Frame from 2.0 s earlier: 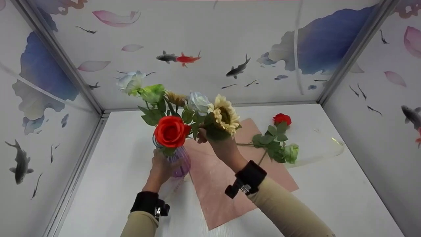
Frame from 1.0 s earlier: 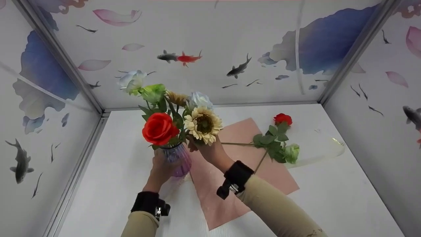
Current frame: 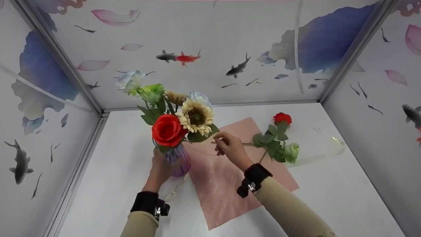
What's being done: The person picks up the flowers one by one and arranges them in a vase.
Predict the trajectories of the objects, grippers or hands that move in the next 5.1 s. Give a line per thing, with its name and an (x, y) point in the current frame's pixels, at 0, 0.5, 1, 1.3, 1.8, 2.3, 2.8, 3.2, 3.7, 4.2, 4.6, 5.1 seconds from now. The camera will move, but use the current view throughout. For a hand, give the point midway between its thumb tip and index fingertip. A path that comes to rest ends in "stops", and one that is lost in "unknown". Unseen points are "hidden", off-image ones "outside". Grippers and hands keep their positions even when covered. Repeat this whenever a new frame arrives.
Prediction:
red rose: (274, 138) (274, 138) (274, 138) (274, 138) (274, 139) (274, 140) (271, 139) (272, 137) (269, 132) (272, 128) (277, 125) (273, 129)
right hand: (217, 141) (234, 142) (253, 143) (262, 148) (263, 153) (263, 157) (268, 154) (270, 150) (266, 146) (265, 143) stops

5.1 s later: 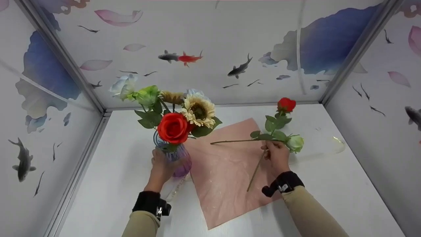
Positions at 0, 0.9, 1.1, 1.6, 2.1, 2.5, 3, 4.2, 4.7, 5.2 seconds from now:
red rose: (275, 128) (268, 143) (266, 142) (265, 132) (261, 122) (263, 116) (265, 105) (227, 117) (234, 115) (230, 118)
light green rose: (266, 140) (260, 151) (260, 150) (259, 144) (260, 138) (263, 132) (266, 121) (240, 124) (242, 112) (242, 130)
pink wrapping sheet: (236, 172) (236, 172) (236, 172) (236, 172) (236, 172) (236, 172) (236, 172) (236, 183) stops
right hand: (269, 141) (264, 157) (265, 156) (266, 149) (267, 141) (269, 135) (271, 124) (244, 131) (249, 125) (246, 131)

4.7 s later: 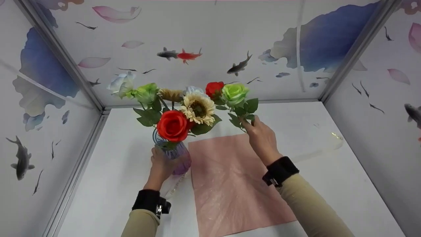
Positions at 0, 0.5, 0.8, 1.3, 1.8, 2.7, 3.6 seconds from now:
red rose: (234, 113) (229, 116) (230, 119) (245, 112) (256, 107) (275, 125) (250, 112)
light green rose: (241, 109) (242, 127) (246, 152) stops
right hand: (248, 123) (245, 129) (244, 131) (251, 123) (250, 124) (244, 132) (225, 119)

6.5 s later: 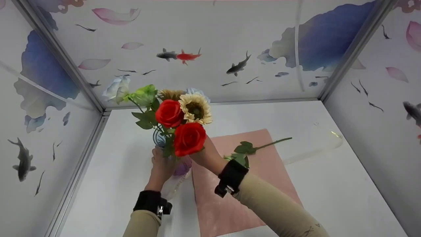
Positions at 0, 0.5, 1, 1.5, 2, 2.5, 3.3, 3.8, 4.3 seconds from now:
red rose: (185, 142) (188, 127) stops
pink wrapping sheet: (220, 184) (220, 184) (220, 184) (220, 184) (220, 184) (220, 184) (239, 179) (235, 174) (234, 174)
right hand: (187, 144) (189, 131) (190, 130) (217, 135) (252, 138) (261, 153) (259, 153) (263, 153) (266, 153)

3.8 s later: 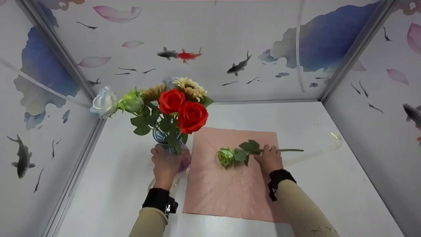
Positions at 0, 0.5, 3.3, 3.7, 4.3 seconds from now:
light green rose: (249, 152) (249, 155) (192, 143) (246, 122) (266, 115)
right hand: (263, 154) (266, 153) (211, 140) (216, 133) (232, 119)

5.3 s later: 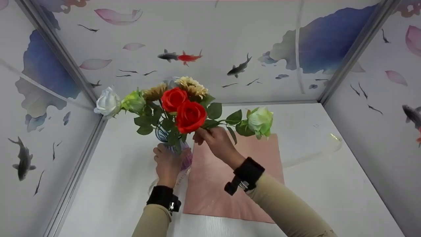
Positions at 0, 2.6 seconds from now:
light green rose: (227, 122) (208, 126)

